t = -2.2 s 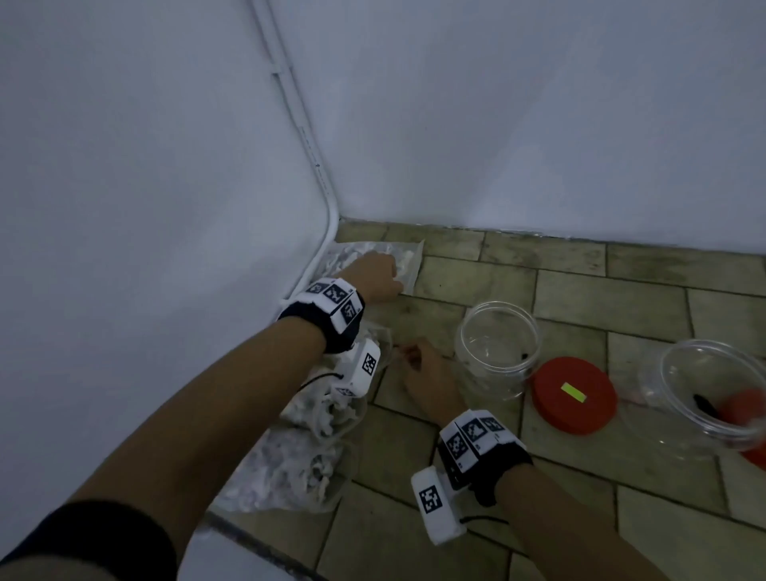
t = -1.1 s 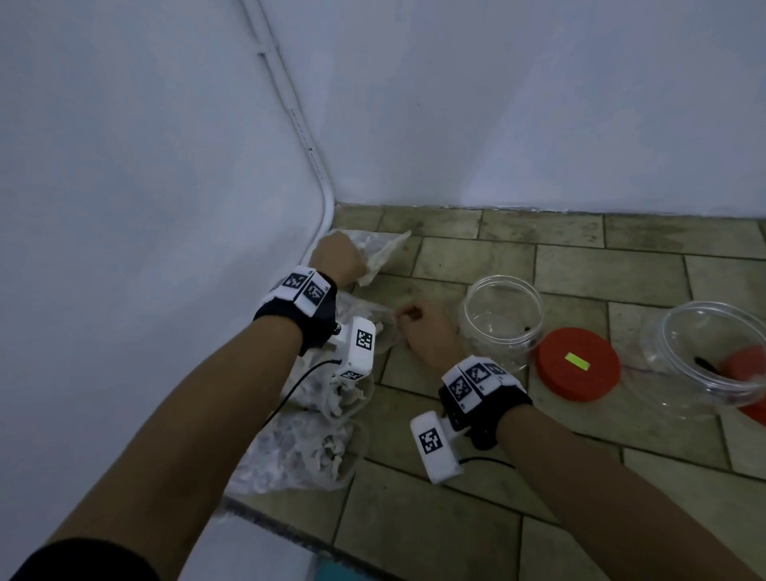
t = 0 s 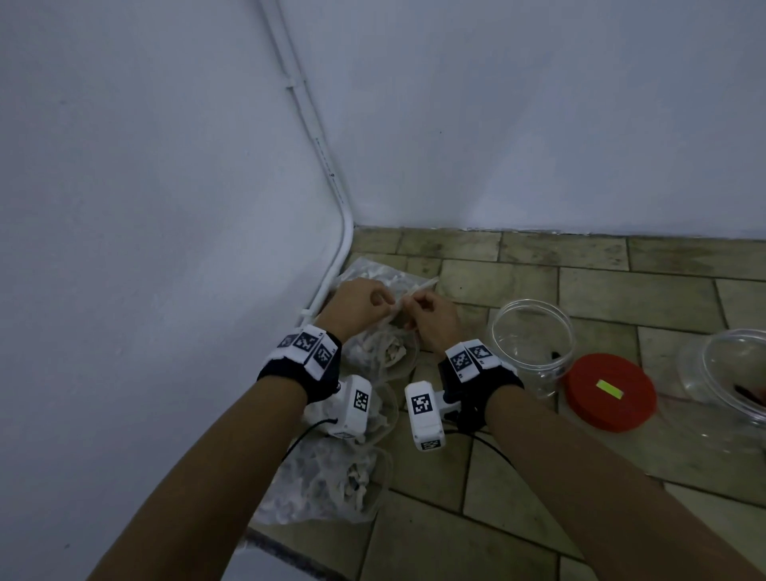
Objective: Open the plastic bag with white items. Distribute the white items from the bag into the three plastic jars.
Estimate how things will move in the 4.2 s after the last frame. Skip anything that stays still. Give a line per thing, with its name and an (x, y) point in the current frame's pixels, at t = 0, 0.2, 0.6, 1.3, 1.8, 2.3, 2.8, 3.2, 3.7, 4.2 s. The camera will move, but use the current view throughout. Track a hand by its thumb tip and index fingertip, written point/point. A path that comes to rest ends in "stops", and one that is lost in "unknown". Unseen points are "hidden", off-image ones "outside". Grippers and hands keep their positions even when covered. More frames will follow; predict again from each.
clear plastic bag of white items: (383, 279) (382, 280) (386, 285) (385, 288) (395, 293) (392, 293) (369, 255) (387, 239) (599, 275) outside
left hand: (392, 306)/(391, 305) (391, 304)/(390, 307) (378, 290)/(376, 287) (375, 285)/(387, 271) (388, 288)/(395, 273) (375, 310)/(377, 261) (379, 280)/(356, 261) (392, 274)/(371, 238) (594, 309)/(560, 267) outside
right hand: (407, 298)/(406, 307) (407, 300)/(405, 310) (406, 300)/(419, 323) (428, 307)/(411, 298) (421, 294)/(419, 288) (404, 294)/(424, 285) (381, 252)/(377, 221) (418, 196)/(409, 189) (703, 229)/(733, 263) outside

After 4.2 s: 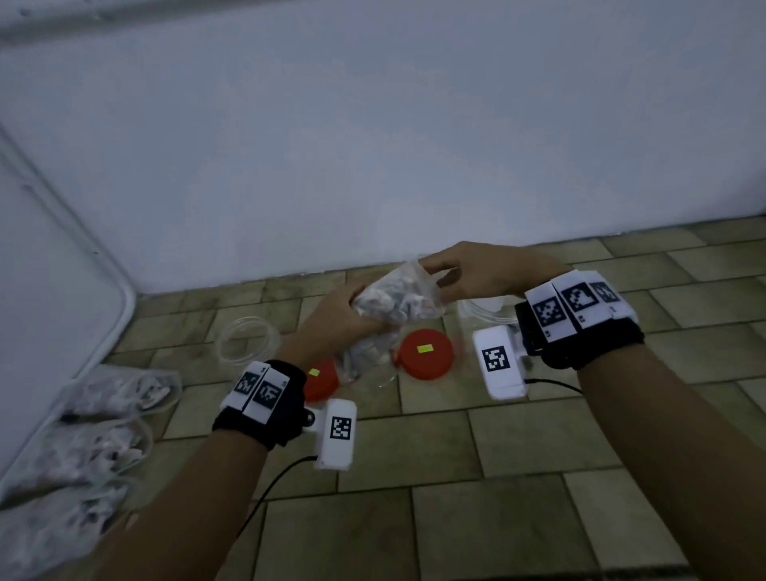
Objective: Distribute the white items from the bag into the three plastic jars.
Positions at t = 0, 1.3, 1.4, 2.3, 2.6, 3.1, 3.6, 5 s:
clear plastic bag of white items: (389, 308) (425, 336) (425, 331) (453, 320) (443, 318) (433, 325) (442, 331) (441, 333)
handful of white items: hidden hidden hidden (558, 272) (588, 245) (622, 357) stops
left hand: (401, 325)/(390, 299) (442, 356)/(420, 320) (442, 352)/(420, 316) (463, 344)/(439, 308) (467, 343)/(435, 311) (453, 339)/(426, 315) (461, 349)/(431, 311) (454, 360)/(422, 318)
right hand: (429, 303)/(402, 284) (467, 320)/(474, 322) (466, 312)/(457, 311) (485, 263)/(477, 256) (500, 233)/(493, 229) (503, 303)/(487, 284) (480, 291)/(475, 305) (462, 327)/(455, 328)

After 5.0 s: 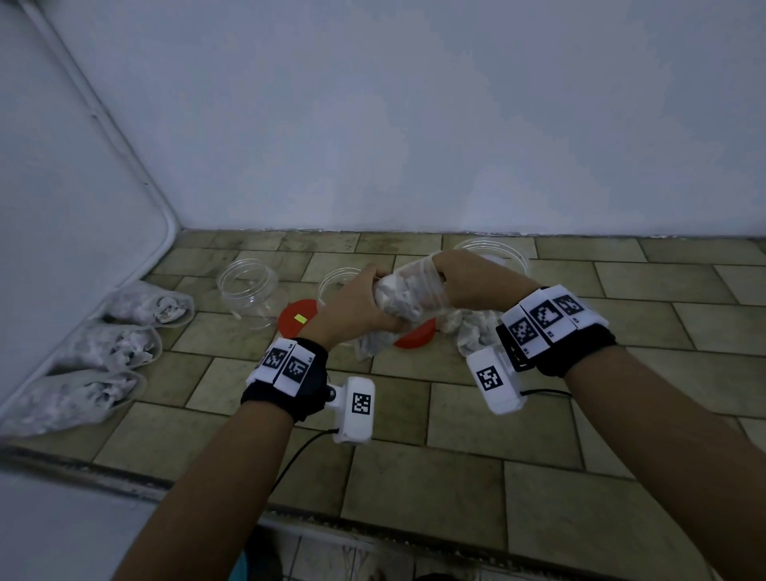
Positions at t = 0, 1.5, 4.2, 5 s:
clear plastic bag of white items: (403, 300) (400, 293) (397, 293) (418, 289)
handful of white items: hidden hidden (397, 281) (476, 237)
left hand: (411, 328)/(394, 283) (403, 324)/(391, 290) (396, 333)/(391, 293) (404, 330)/(400, 304)
right hand: (423, 296)/(414, 296) (482, 278)/(464, 259) (416, 283)/(422, 286) (471, 253)/(459, 222)

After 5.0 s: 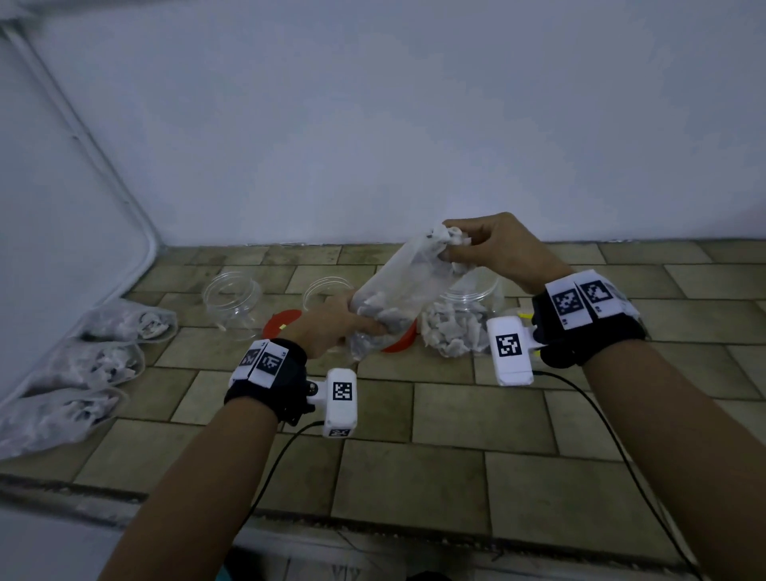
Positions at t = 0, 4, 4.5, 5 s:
clear plastic bag of white items: (397, 291) (387, 319) (385, 315) (392, 315)
left hand: (386, 330)/(382, 308) (353, 330)/(350, 278) (352, 322)/(350, 285) (374, 359)/(374, 297)

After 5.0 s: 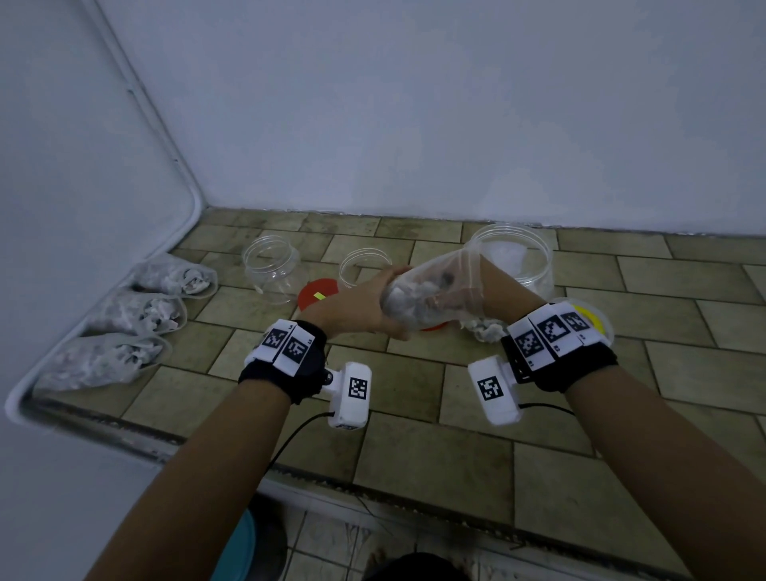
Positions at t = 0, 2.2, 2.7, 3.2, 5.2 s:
clear plastic bag of white items: (431, 292) (429, 283) (413, 302) (417, 317) (421, 313)
handful of white items: hidden (414, 286) (405, 306) (394, 328) hidden
left hand: (409, 336)/(413, 272) (398, 315)/(408, 265) (377, 282)/(391, 268) (381, 300)/(380, 271) (384, 328)/(389, 301)

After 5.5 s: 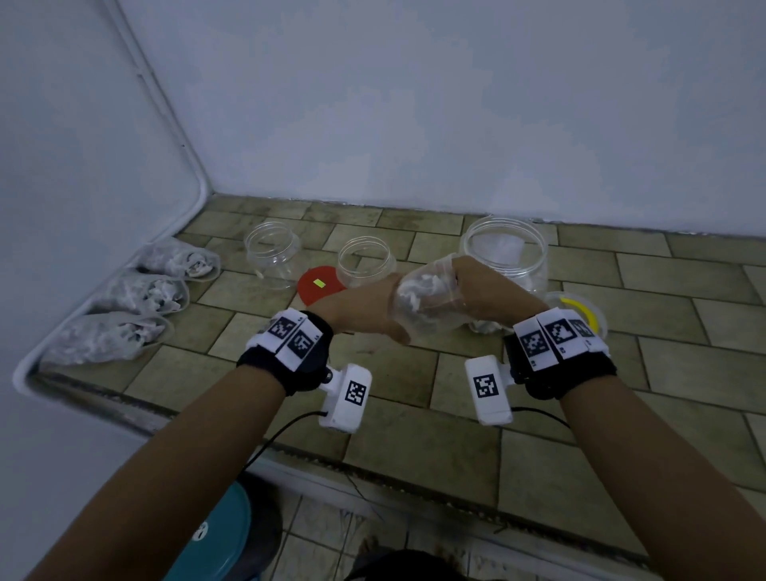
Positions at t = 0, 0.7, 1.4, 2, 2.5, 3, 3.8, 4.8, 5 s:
clear plastic bag of white items: (427, 300) (413, 288) (381, 285) (286, 284) (198, 241) (194, 198) (195, 203) hidden hidden
clear plastic bag of white items: (177, 260) (177, 260) (177, 260) (177, 260) (177, 260) (195, 267) (154, 231) (153, 214) (173, 218)
handful of white items: (421, 289) (515, 211) hidden hidden hidden hidden hidden hidden hidden
left hand: (405, 344)/(414, 291) (406, 313)/(415, 299) (381, 299)/(391, 291) (266, 311)/(276, 303) (165, 255)/(178, 258) (174, 272)/(187, 230) (155, 227)/(145, 215) (144, 205)/(152, 195) (184, 223)/(190, 200)
right hand: (430, 302)/(430, 288) (506, 212)/(508, 202) (441, 222)/(436, 209) (305, 256)/(327, 255) (213, 224)/(223, 200) (214, 201)/(217, 195) (213, 218)/(213, 206) (166, 194)/(153, 165) (165, 197)/(170, 186)

